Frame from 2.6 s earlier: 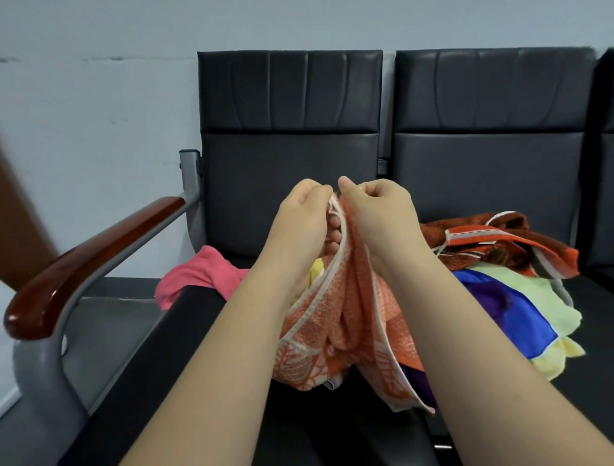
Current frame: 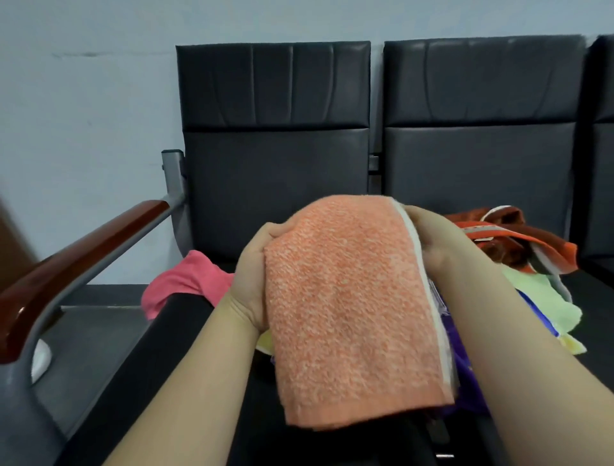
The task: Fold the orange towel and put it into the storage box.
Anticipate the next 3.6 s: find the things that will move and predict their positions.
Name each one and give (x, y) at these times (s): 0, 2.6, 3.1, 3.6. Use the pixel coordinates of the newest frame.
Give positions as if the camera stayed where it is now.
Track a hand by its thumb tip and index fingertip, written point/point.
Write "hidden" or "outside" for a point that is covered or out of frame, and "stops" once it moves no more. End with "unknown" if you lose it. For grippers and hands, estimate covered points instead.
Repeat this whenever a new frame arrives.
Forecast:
orange towel: (353, 309) (299, 266) (124, 346) outside
left hand: (297, 227)/(320, 237) (261, 247)/(261, 254) (152, 340)/(166, 328) outside
right hand: (390, 208)/(382, 217) (338, 241)/(327, 252) (227, 266)/(223, 259) outside

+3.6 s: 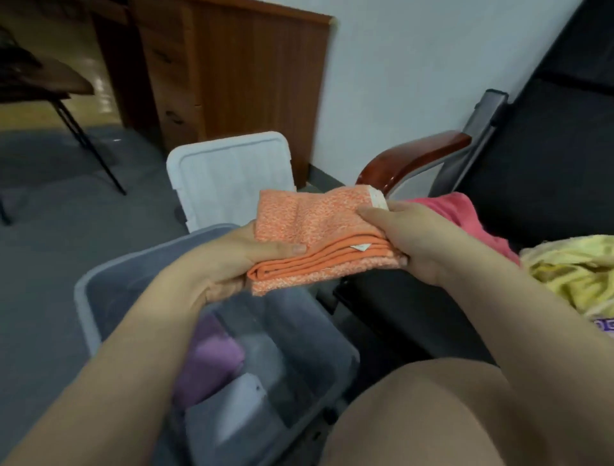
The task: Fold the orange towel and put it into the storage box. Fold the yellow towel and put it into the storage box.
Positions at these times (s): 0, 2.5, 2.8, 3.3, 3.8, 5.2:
orange towel: (321, 238) (235, 405) (233, 409) (252, 411) hidden hidden
yellow towel with white trim: (580, 281) (580, 281) (580, 281) (580, 281) outside outside
left hand: (303, 254)/(306, 231) (234, 431)/(216, 433) (225, 430)/(213, 430) (312, 279)/(308, 269) (592, 290)/(580, 283) outside
right hand: (359, 207)/(357, 219) (281, 355)/(279, 355) (273, 364)/(272, 362) (313, 262)/(317, 267) (605, 318)/outside outside

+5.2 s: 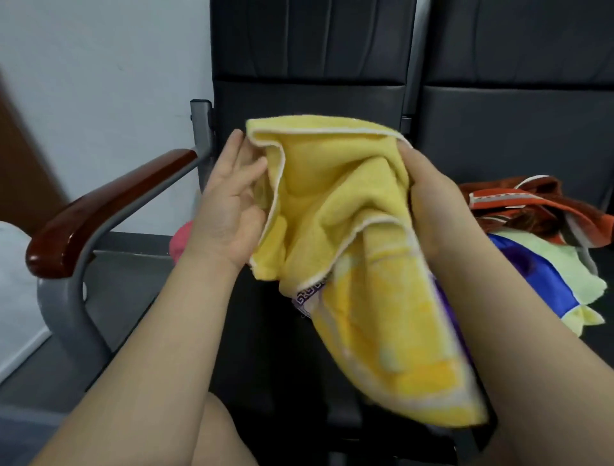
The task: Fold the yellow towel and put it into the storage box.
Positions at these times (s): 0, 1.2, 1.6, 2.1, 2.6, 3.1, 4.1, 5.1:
yellow towel with white trim: (360, 250) (381, 299) (369, 293) (375, 307) (360, 277) (358, 295) (356, 143) (340, 136)
left hand: (268, 164)/(247, 140) (326, 275)/(322, 277) (294, 223)/(291, 223) (332, 317)/(300, 322) (274, 181)/(277, 183) (280, 220)/(265, 212) (210, 20)/outside outside
right hand: (385, 158)/(369, 163) (402, 214)/(398, 213) (461, 211)/(451, 203) (421, 241)/(415, 235) (430, 215)/(411, 214) (426, 219)/(417, 202) (517, 22)/outside (545, 0)/outside

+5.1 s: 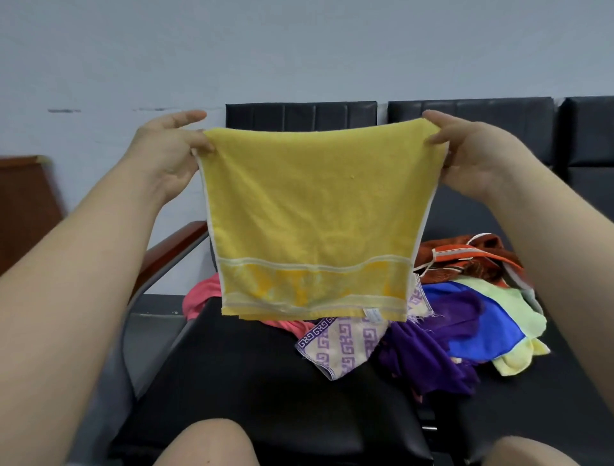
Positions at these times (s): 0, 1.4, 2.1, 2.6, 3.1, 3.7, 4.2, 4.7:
yellow towel with white trim: (319, 223) (316, 247) (323, 220) (353, 311) (346, 336) (343, 341) (337, 332) (335, 275)
left hand: (213, 150)/(209, 120) (212, 165)/(213, 158) (207, 131)/(211, 140) (264, 221)/(267, 224) (338, 231)/(333, 243) (322, 215)/(346, 240) (326, 222)/(336, 223) (308, 239)/(313, 238)
right hand: (428, 147)/(419, 120) (410, 162)/(416, 153) (462, 138)/(447, 141) (441, 206)/(436, 217) (347, 221)/(349, 233) (333, 224)/(335, 232) (335, 218)/(332, 230) (361, 183)/(350, 183)

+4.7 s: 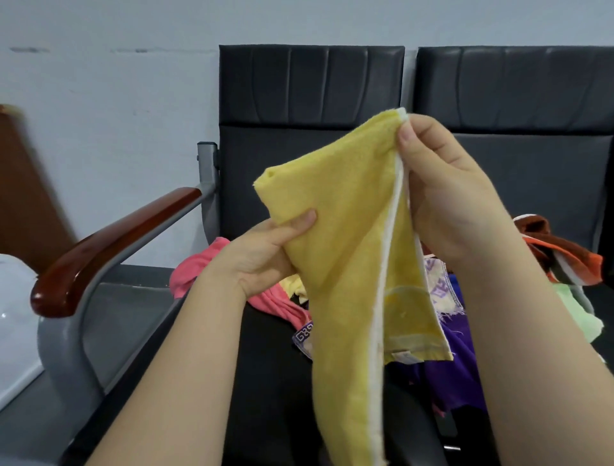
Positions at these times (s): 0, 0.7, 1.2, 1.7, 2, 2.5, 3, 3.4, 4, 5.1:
yellow towel with white trim: (350, 264) (349, 219) (403, 299) (360, 281) (338, 285) (347, 260) (340, 233) (341, 234) (345, 273) (41, 326)
left hand: (315, 214)/(320, 213) (298, 130)/(304, 130) (323, 211)/(382, 235) (311, 214)/(336, 219) (301, 228)/(315, 240) (302, 235)/(300, 231) (283, 180)/(285, 178) (284, 182)/(293, 187) (326, 263)/(323, 258) (74, 344)/(62, 258)
right hand: (399, 132)/(382, 133) (465, 100)/(451, 108) unknown

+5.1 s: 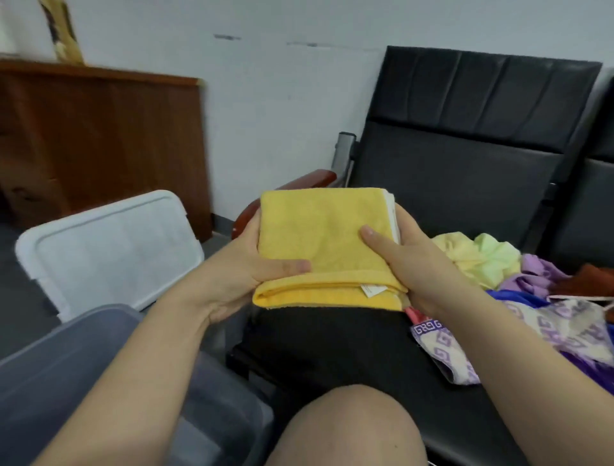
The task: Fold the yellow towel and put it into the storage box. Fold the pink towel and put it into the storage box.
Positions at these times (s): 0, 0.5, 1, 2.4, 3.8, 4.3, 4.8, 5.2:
yellow towel with white trim: (328, 248) (59, 358) (86, 442) outside hidden hidden hidden hidden
pink towel: (414, 315) (414, 315) (414, 315) (414, 315) (377, 256) (512, 262) (547, 272) (460, 295)
left hand: (306, 268)/(294, 206) (68, 385)/(44, 325) outside/(18, 446) (128, 360)/(126, 346) (416, 292)/(401, 290) (510, 246)/(503, 228) (498, 300)/(501, 299) (461, 239)/(468, 245)
right hand: (364, 225)/(372, 201) (124, 308)/(145, 268) (131, 411)/(135, 391) (147, 354)/(140, 345) (412, 320)/(419, 295) (467, 266)/(463, 263) (586, 225)/(578, 222) (506, 252)/(492, 264)

